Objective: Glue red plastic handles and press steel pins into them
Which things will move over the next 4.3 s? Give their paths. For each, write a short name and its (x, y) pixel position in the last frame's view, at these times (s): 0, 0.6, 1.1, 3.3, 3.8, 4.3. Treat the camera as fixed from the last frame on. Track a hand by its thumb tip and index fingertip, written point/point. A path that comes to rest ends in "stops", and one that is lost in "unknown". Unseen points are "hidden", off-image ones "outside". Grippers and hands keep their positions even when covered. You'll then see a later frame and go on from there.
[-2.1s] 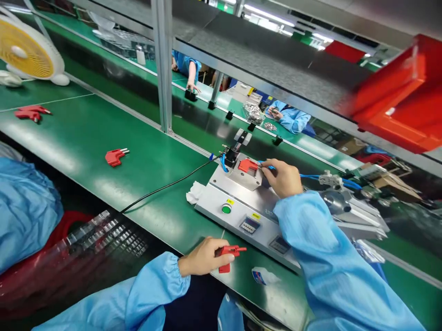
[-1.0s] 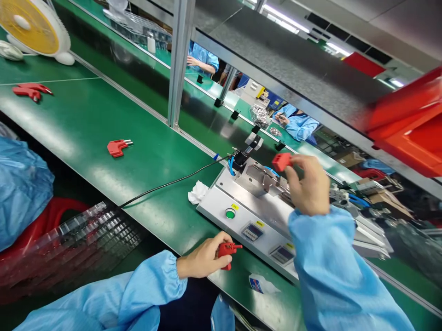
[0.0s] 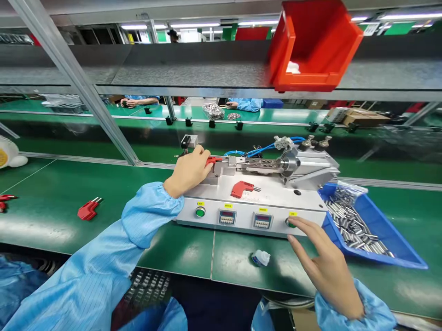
red plastic handle: (211, 161) (201, 165) stops
left hand: (209, 161)/(205, 160) (200, 195)/(201, 197) (198, 206)/(199, 209) (168, 230)/(161, 239) unknown
right hand: (291, 234)/(285, 216) (290, 225)/(287, 215) (289, 218)/(288, 216) (275, 251)/(269, 248) outside outside

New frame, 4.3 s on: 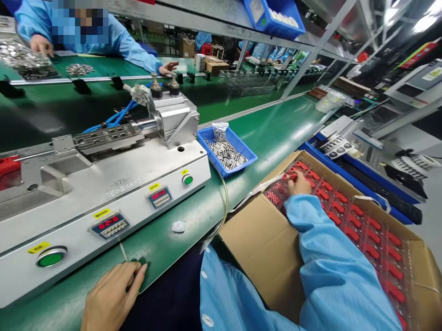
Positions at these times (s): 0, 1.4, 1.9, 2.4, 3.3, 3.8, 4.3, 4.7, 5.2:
red plastic handle: (292, 177) (117, 258) (115, 256) (117, 256) (134, 257) (135, 254) (136, 248) stops
small white glue bottle: (178, 227) (163, 236) (159, 234) (163, 226) (162, 223) stops
steel pin: hidden hidden hidden hidden hidden (221, 147) (164, 135) (22, 136) (23, 131)
left hand: (141, 266)/(139, 275) (124, 258)/(125, 252) (122, 256)/(125, 251) (125, 255)/(127, 251) (137, 258)/(137, 252) (139, 256)/(140, 251) (139, 251)/(142, 247) (139, 250)/(139, 246) (142, 251)/(138, 246)
right hand: (289, 172)/(291, 169) (162, 238)/(162, 231) (161, 239)/(160, 232) (169, 225)/(168, 226) (216, 147)/(218, 150) (213, 150)/(221, 149) (132, 137)/(146, 132) (22, 129)/(21, 138) (15, 134)/(26, 141)

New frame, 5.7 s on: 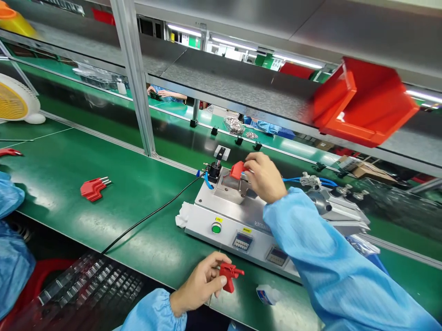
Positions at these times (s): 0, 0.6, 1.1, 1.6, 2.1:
red plastic handle: (238, 170) (271, 228) stops
red plastic handle: (228, 275) (237, 176) (236, 179) stops
left hand: (229, 275)/(230, 265) (234, 170)/(236, 173) (230, 176)/(228, 180) (215, 227)/(220, 228) (217, 228)/(219, 229)
right hand: (246, 169)/(241, 168) (283, 230)/(278, 225) (282, 231)/(278, 224) (311, 264)/(308, 259) (308, 267)/(308, 261)

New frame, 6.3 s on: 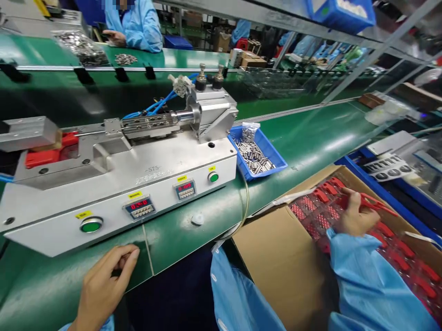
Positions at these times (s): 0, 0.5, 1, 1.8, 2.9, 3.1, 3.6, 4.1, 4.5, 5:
red plastic handle: (363, 201) (168, 260) (144, 241) (144, 250) (144, 249) (145, 248) (146, 248) (146, 249) (149, 252) (151, 253)
left hand: (135, 253)/(136, 256) (171, 265)/(173, 258) (139, 240)/(146, 238) (146, 245)/(150, 241) (146, 245)/(151, 242) (147, 244)/(152, 241) (147, 244)/(152, 241) (147, 243)/(152, 241) (152, 245)/(153, 243) (151, 246)/(151, 242)
right hand: (358, 186)/(335, 188) (182, 266)/(162, 244) (184, 222)/(184, 213) (186, 216)/(191, 217) (189, 219)/(194, 219) (188, 218)/(194, 219) (186, 218)/(193, 219) (196, 212)/(196, 213) (192, 224)/(197, 217) (240, 181)/(238, 179)

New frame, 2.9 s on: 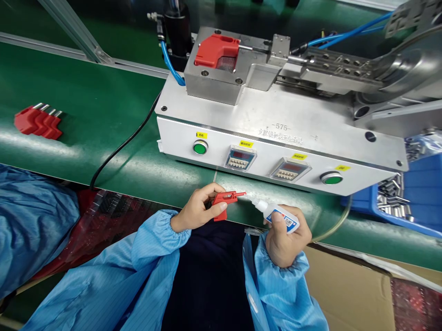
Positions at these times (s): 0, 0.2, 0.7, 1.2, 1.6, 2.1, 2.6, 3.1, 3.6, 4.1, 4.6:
red plastic handle: (215, 51) (215, 51) (215, 51) (215, 51) (215, 51) (215, 51) (215, 51) (215, 51) (215, 51) (221, 45) outside
red plastic handle: (222, 203) (222, 203) (222, 203) (222, 204) (220, 207) (220, 208) (219, 205) (227, 205) (226, 200) (226, 198) (231, 198)
small white glue bottle: (278, 215) (278, 215) (278, 216) (291, 215) (282, 217) (286, 214) stops
steel pin: hidden hidden hidden hidden hidden hidden hidden outside (263, 44) hidden hidden
left hand: (228, 203)/(226, 201) (229, 203)/(226, 200) (228, 203)/(226, 200) (229, 203)/(226, 200) (225, 204)/(221, 200) (223, 203)/(219, 198) (223, 201)/(221, 197) (229, 201)/(227, 201) (231, 196)/(227, 197) stops
right hand: (273, 210)/(271, 211) (273, 209)/(271, 211) (274, 209)/(271, 211) (293, 212)/(282, 210) (270, 216)/(277, 213) (389, 224)/(374, 216) (377, 186)/(388, 195) outside (273, 34)/(263, 51) (240, 42)/(229, 48) outside

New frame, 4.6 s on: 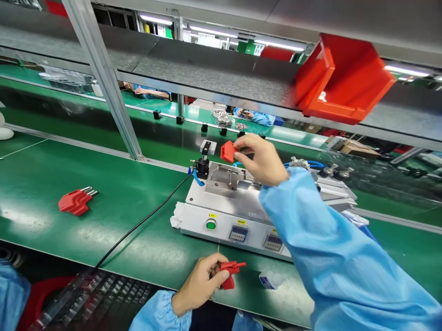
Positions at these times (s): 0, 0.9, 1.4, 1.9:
red plastic handle: (229, 152) (256, 210) stops
red plastic handle: (229, 273) (224, 172) (228, 172) (225, 178)
left hand: (229, 269)/(228, 271) (223, 169)/(224, 166) (223, 168)/(223, 171) (215, 188)/(216, 184)
right hand: (237, 155)/(231, 154) (286, 220)/(279, 220) (288, 221)/(281, 221) (306, 236)/(301, 234)

